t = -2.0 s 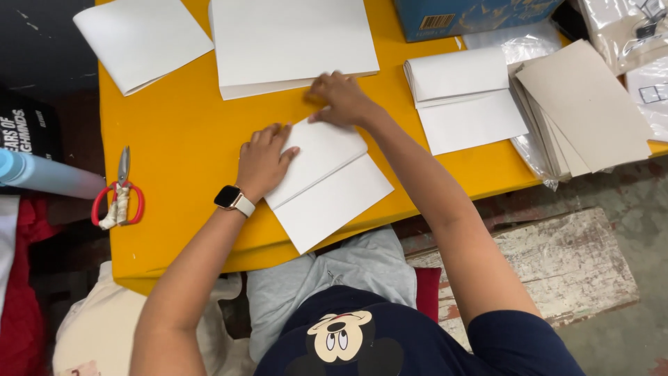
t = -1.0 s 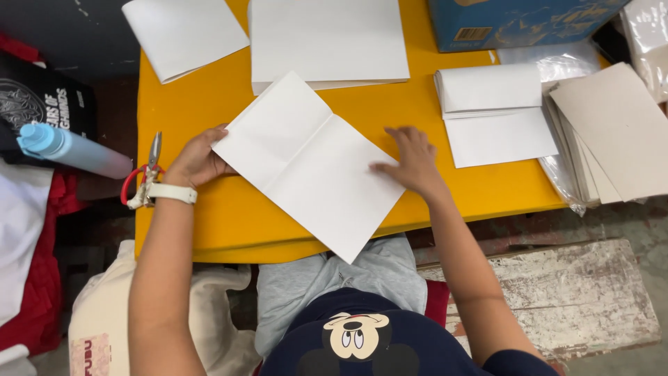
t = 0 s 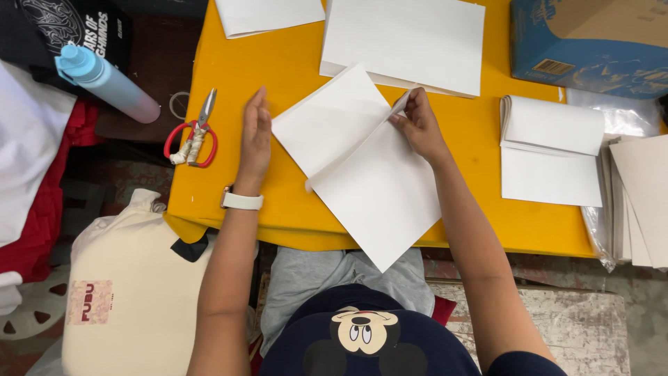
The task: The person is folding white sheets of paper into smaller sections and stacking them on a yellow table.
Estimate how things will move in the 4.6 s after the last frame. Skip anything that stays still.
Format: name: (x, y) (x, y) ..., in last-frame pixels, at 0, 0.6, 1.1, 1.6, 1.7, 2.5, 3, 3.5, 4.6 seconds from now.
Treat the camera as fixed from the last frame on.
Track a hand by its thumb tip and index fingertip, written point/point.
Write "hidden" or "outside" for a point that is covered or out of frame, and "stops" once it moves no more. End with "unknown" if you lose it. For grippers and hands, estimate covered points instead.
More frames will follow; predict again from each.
folded white sheet: (365, 151) (399, 195) (404, 190) (400, 188) (400, 188) (392, 192) (500, 185) (548, 154) hidden
bundle of folded white sheets: (551, 150) (551, 150) (551, 150) (551, 150) (551, 150) (551, 150) (551, 150) (551, 150) (563, 142)
left hand: (259, 111)/(262, 87) (372, 169)/(372, 159) (364, 169)/(380, 145) (375, 177)/(380, 150) (376, 176)/(380, 148) (342, 178)/(341, 168) (471, 145)/(490, 132) (516, 118)/(529, 93) (517, 136)/(527, 107)
right hand: (391, 116)/(402, 103) (440, 132)/(434, 120) (433, 169)/(424, 139) (383, 161)/(373, 131) (383, 160)/(373, 130) (398, 141)/(424, 120) (594, 179)/(604, 166) (572, 203)/(593, 199) (583, 161)/(624, 148)

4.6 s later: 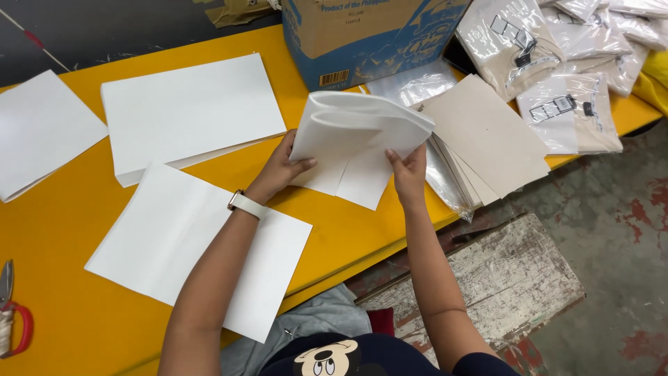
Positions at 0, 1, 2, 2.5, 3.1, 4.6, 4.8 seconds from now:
bundle of folded white sheets: (360, 146) (355, 173) (329, 160) (332, 161) (352, 171) (336, 161) (352, 165)
left hand: (317, 163)/(312, 134) (317, 218)/(328, 184) (277, 167)/(274, 161) (295, 174)/(280, 161) (309, 203)/(326, 174) (304, 180)/(305, 165) (308, 178)/(319, 168)
right hand: (390, 150)/(412, 125) (390, 180)/(411, 158) (390, 182)/(408, 158) (391, 181)/(407, 160) (388, 181)/(405, 159) (393, 174)/(406, 156) (408, 162)/(413, 152)

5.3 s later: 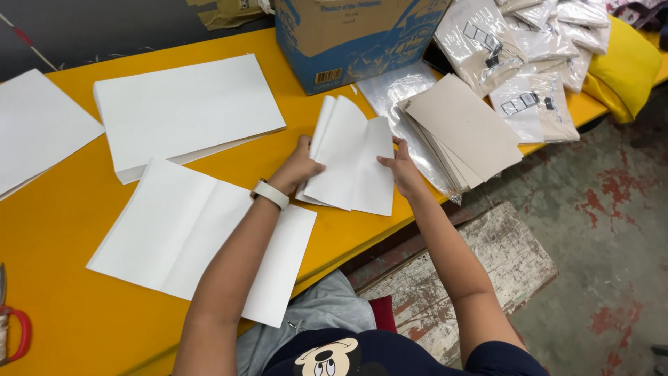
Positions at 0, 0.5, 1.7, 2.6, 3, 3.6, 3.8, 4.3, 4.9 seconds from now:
bundle of folded white sheets: (350, 157) (379, 160) outside outside (373, 57) (373, 187) stops
blue and brown cardboard box: (360, 40) (360, 40) outside outside outside (398, 24) (401, 29) (391, 9) (321, 61)
crumpled white paper with brown tape: hidden outside outside outside outside outside (365, 33) outside (311, 56)
left hand: (325, 167)/(315, 144) (326, 172)/(340, 151) (341, 57)/(343, 52) (329, 48)/(340, 41) (341, 84)/(341, 81) (337, 107)/(339, 106) (335, 108)/(339, 111) (338, 88)/(337, 90) (301, 112)/(290, 94)
right hand: (378, 159)/(390, 138) (393, 149)/(377, 130) (390, 11)/outside outside unknown

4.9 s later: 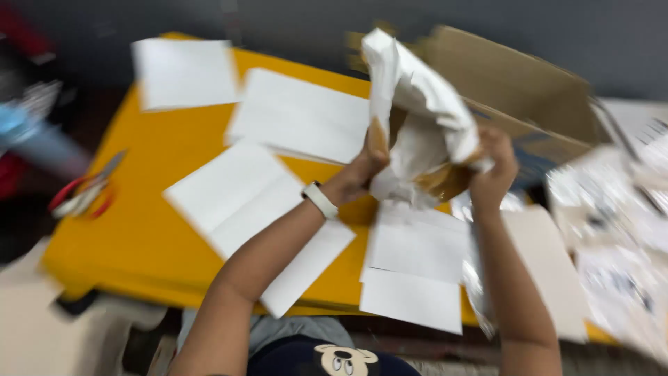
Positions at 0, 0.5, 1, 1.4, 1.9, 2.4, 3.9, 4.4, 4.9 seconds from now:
bundle of folded white sheets: (415, 266) (415, 266) (415, 266) (415, 266) (415, 266) (413, 271) hidden hidden (536, 141)
blue and brown cardboard box: (511, 104) (511, 104) (511, 104) (511, 104) (511, 104) (511, 104) (511, 104) (462, 162) (471, 200)
crumpled white paper with brown tape: (420, 120) (279, 168) (234, 171) (91, 44) (93, 129) hidden hidden hidden hidden
left hand: (385, 158)/(385, 140) (253, 213)/(251, 179) (191, 246)/(146, 175) (78, 80)/(47, 60) (118, 118)/(115, 141) (175, 67)/(180, 71) (424, 130)/(443, 95) (478, 247)/(504, 240) (428, 287)/(448, 286)
right hand: (478, 149)/(482, 147) (283, 216)/(306, 136) (250, 169)/(242, 153) (147, 177)/(168, 109) (458, 279)/(466, 271) (421, 242)/(430, 212) unknown

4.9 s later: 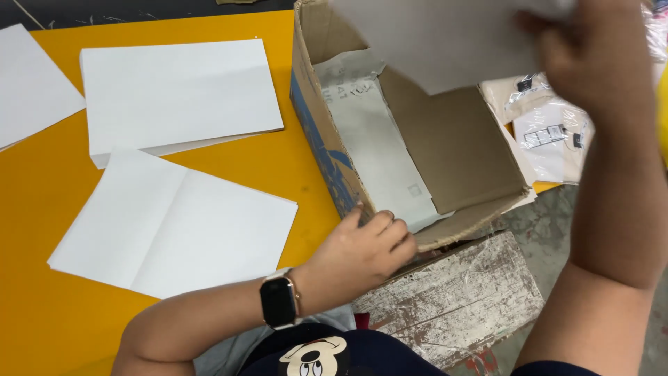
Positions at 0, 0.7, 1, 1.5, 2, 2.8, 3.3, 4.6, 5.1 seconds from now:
stack of creased white sheets: (177, 230) (177, 230) (177, 230) (177, 230) (177, 230) (189, 229) (148, 197) (186, 207) (184, 207)
bundle of folded white sheets: (449, 37) (404, 131) (416, 62) (411, 96) (391, 117) (394, 129) stops
left hand: (386, 251)/(405, 243) (335, 295)/(367, 277) (334, 295)/(350, 272) (331, 303)/(343, 282) (262, 294)/(270, 273) (119, 201)/(92, 189) (29, 250)/(7, 234) (118, 237)/(90, 221) (111, 230)/(92, 220)
right hand: (511, 31)/(526, 18) (433, 131)/(411, 123) (436, 103)/(441, 90) (423, 116)/(427, 110) (403, 155)/(446, 192) (281, 246)/(274, 239) (266, 191)/(270, 178) (188, 278)/(176, 255) (182, 280)/(177, 258)

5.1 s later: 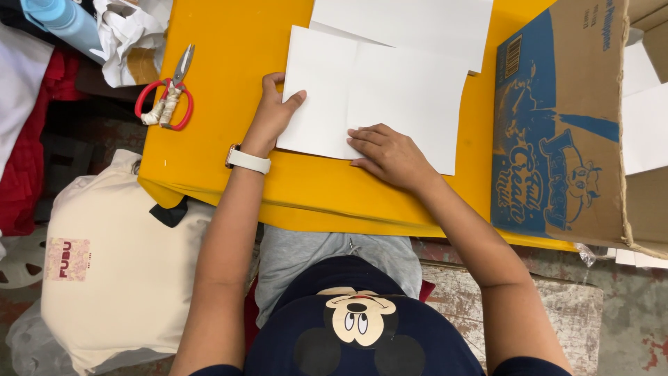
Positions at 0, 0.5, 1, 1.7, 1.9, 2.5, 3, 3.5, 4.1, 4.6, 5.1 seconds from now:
stack of creased white sheets: (373, 100) (374, 102) (374, 103) (334, 128) (339, 127) (370, 151) (371, 156) (343, 132) (353, 101) (403, 110) (396, 118)
left hand: (304, 91)/(287, 76) (294, 79)/(285, 76) (306, 83)/(296, 80) (286, 79)/(282, 57) (288, 71)/(286, 53) (361, 169)/(370, 156) (376, 190)/(371, 153) (255, 88)/(281, 83) (290, 75)/(296, 38) (299, 125)/(295, 94) (310, 132)/(306, 114)
right hand: (350, 162)/(351, 142) (352, 159)/(351, 142) (350, 164)/(351, 143) (357, 149)/(350, 119) (348, 144)/(343, 113) (410, 77)/(395, 76) (390, 113)/(393, 85) (448, 101)/(449, 106) (438, 148)/(465, 119) (490, 94)/(516, 83) (479, 119)/(504, 109)

